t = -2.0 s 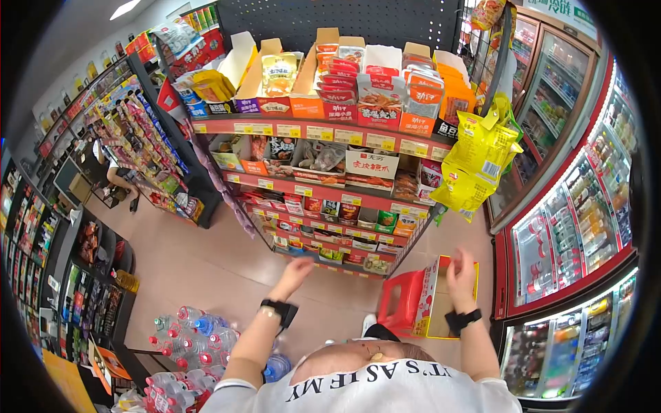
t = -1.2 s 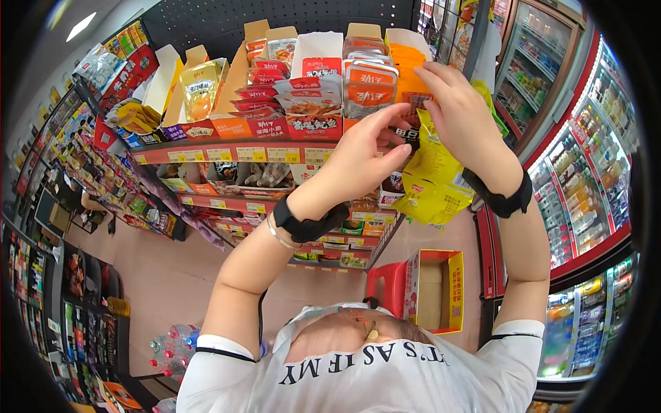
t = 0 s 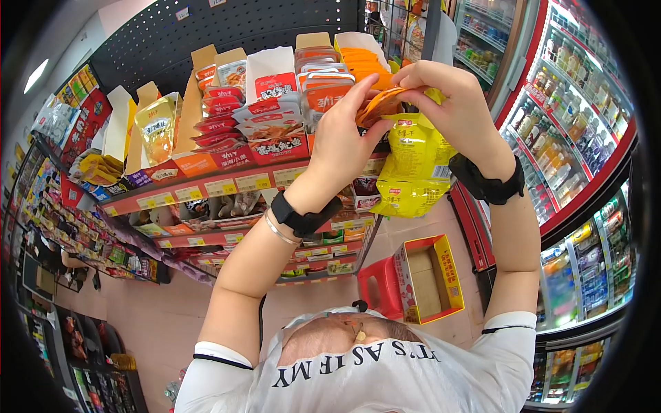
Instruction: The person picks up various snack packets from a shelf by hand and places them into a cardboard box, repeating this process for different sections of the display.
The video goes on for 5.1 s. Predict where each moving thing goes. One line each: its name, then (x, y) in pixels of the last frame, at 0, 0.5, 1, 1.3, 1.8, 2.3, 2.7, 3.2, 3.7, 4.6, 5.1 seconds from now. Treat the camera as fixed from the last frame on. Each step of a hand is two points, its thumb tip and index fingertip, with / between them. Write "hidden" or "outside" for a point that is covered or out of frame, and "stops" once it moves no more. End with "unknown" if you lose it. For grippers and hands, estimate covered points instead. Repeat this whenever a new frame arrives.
bunch of orange snack packets: (380, 105) (326, 149) (309, 152) (318, 156) (350, 260) (375, 277) (417, 274) (428, 269) (406, 265) (415, 256) (415, 256)
bunch of orange snack packets: hidden (372, 104) (375, 108) (383, 82) (364, 233) (377, 273) (421, 272) (429, 266) (407, 264) hidden hidden
left hand: (385, 117)/(376, 79) (344, 162)/(342, 155) (324, 164)/(324, 157) (328, 167)/(329, 153) (352, 272)/(363, 257) (375, 287)/(384, 264) (421, 280)/(427, 259) (425, 268)/(426, 252) (417, 264)/(422, 256) (376, 257)/(381, 248) (373, 211)/(379, 201)
right hand: (406, 93)/(410, 82) (384, 86)/(379, 79) (381, 103)/(386, 94) (398, 70)/(403, 57) (362, 238)/(362, 221) (386, 278)/(393, 266) (428, 274)/(428, 270) (432, 264)/(433, 261) (408, 263)/(410, 263) (403, 259)/(401, 252) (398, 231)/(394, 224)

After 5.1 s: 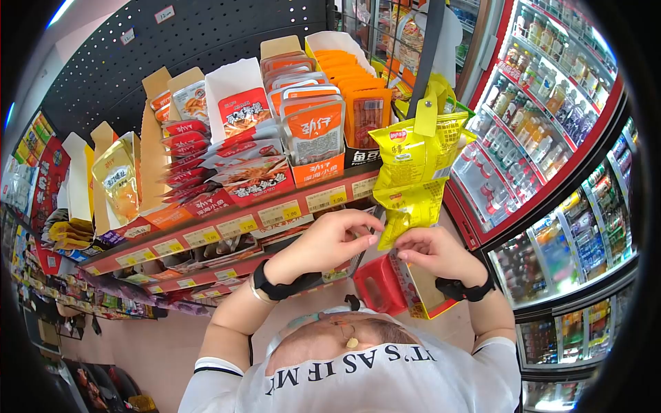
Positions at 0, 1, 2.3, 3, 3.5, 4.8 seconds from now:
bunch of orange snack packets: (369, 118) (369, 118) (366, 121) (363, 130) (350, 176) (339, 197)
left hand: (376, 242)/(380, 229) (383, 250)/(396, 213) (361, 168)/(349, 115) (361, 143)/(356, 126) (341, 186)/(341, 168) (335, 223)/(336, 207)
right hand: (403, 255)/(397, 247) (371, 113)/(360, 99) (388, 119)/(382, 108) (393, 103)/(390, 91) (368, 112)/(357, 92) (374, 90)/(362, 76)

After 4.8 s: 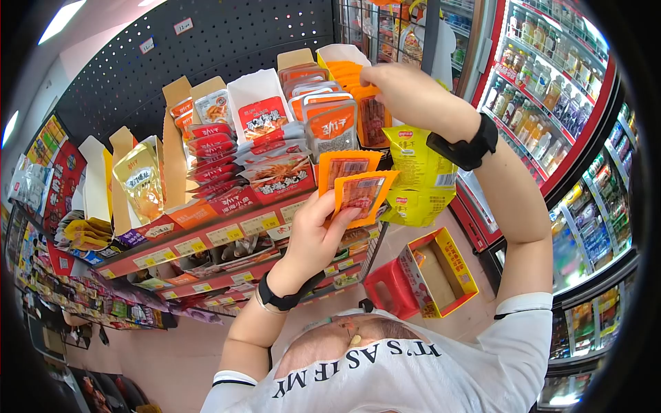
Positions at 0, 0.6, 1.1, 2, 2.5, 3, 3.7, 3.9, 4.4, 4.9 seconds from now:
bunch of orange snack packets: (356, 189) (348, 209) (396, 280) (439, 272) (433, 267) (424, 253) stops
bunch of orange snack packets: (373, 117) (390, 79) (404, 256) (435, 277) (429, 271) (422, 256) hidden hidden hidden hidden
left hand: (354, 212)/(355, 197) (340, 217)/(322, 173) (388, 284)/(399, 267) (439, 280)/(444, 257) (419, 269)/(417, 268) (389, 274)/(388, 276) (400, 266)/(400, 264) (394, 270)/(396, 268) (393, 218)/(401, 192) (377, 182)/(364, 136)
right hand: (382, 96)/(371, 84) (415, 68)/(415, 54) (406, 255)/(404, 246) (439, 274)/(437, 269) (434, 266)/(431, 267) (424, 253)/(423, 255) (437, 265)/(436, 267) (431, 266)/(429, 264) (418, 139)/(404, 119) (380, 102)/(374, 94)

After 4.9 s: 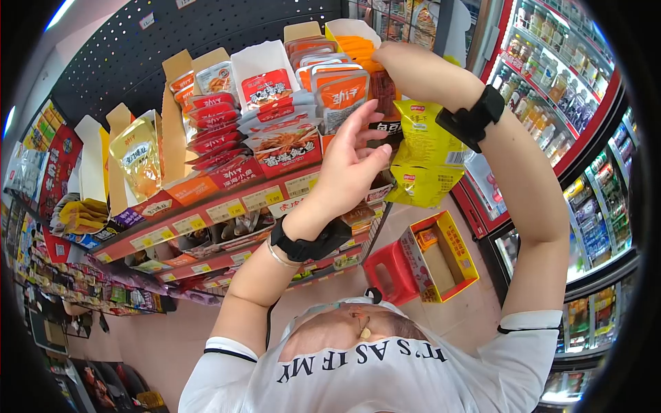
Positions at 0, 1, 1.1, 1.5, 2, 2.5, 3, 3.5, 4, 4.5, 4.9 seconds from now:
bunch of orange snack packets: (383, 91) (417, 105) (407, 126) (380, 145) (357, 156) (356, 159) (352, 160) (370, 200) (420, 272) (432, 252) (436, 241)
bunch of orange snack packets: hidden (382, 77) (382, 77) (382, 77) (382, 77) (390, 83) (397, 82) (503, 190) (450, 253) (438, 249) (436, 240)
left hand: (389, 150)/(375, 103) (420, 148)/(367, 74) (423, 146)/(404, 92) (385, 152)/(394, 140) (360, 163)/(368, 150) (359, 166)/(365, 151) (356, 167)/(360, 147) (386, 216)/(380, 181) (418, 272)/(424, 256) (432, 250)/(432, 231) (433, 252)/(425, 234)
right hand: (390, 73)/(383, 65) (451, 82)/(451, 61) (436, 96)/(435, 79) (387, 50)/(380, 45) (389, 62)/(374, 54) (384, 55)/(377, 51) (390, 63)/(384, 49) (451, 150)/(455, 126) (443, 253)/(441, 244) (444, 248)/(438, 244) (435, 240)/(437, 237)

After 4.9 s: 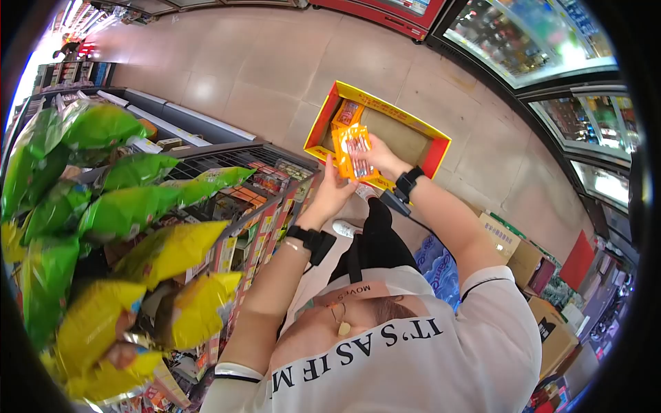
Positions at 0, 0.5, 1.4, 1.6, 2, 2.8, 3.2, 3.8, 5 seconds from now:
bunch of orange snack packets: (353, 152) (334, 142) (337, 152) stops
bunch of orange snack packets: (350, 154) (334, 145) hidden hidden hidden hidden hidden hidden hidden
strip of yellow chip bags: (139, 315) (139, 315) (139, 315) (139, 315) (139, 315) (76, 352) (89, 393) outside outside
left hand: (355, 182)/(330, 156) (315, 210)/(315, 203) (285, 259)/(282, 244) (272, 276)/(269, 258) (225, 351)/(216, 329) (209, 373)/(122, 330) (202, 364)/(123, 322) outside/(142, 396) outside
right hand: (351, 153)/(352, 140) (337, 146)/(339, 138) (364, 174)/(363, 172) (339, 182)/(335, 177) outside (136, 400)/(118, 397) (110, 381)/(102, 384) unknown

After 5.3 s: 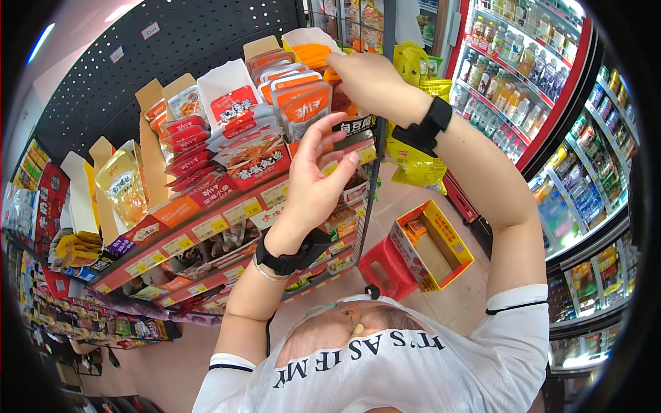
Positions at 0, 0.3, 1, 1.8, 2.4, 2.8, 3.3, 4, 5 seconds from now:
bunch of orange snack packets: (342, 93) (350, 62) (393, 201) (432, 263) (410, 233) (404, 234) (412, 234) stops
left hand: (355, 157)/(340, 117) (359, 154)/(340, 116) (398, 208)/(417, 201) (429, 266)/(427, 264) (397, 243)/(394, 243) (388, 244)/(385, 245) (410, 232)/(410, 228) (354, 214)/(361, 198) (344, 175)/(348, 159)
right hand: (343, 89)/(339, 73) (360, 52)/(362, 38) (406, 193)/(395, 164) (437, 259)/(433, 256) (417, 233)/(416, 233) (410, 238)/(409, 235) (426, 248)/(424, 250) (343, 70)/(328, 62) (331, 76)/(326, 67)

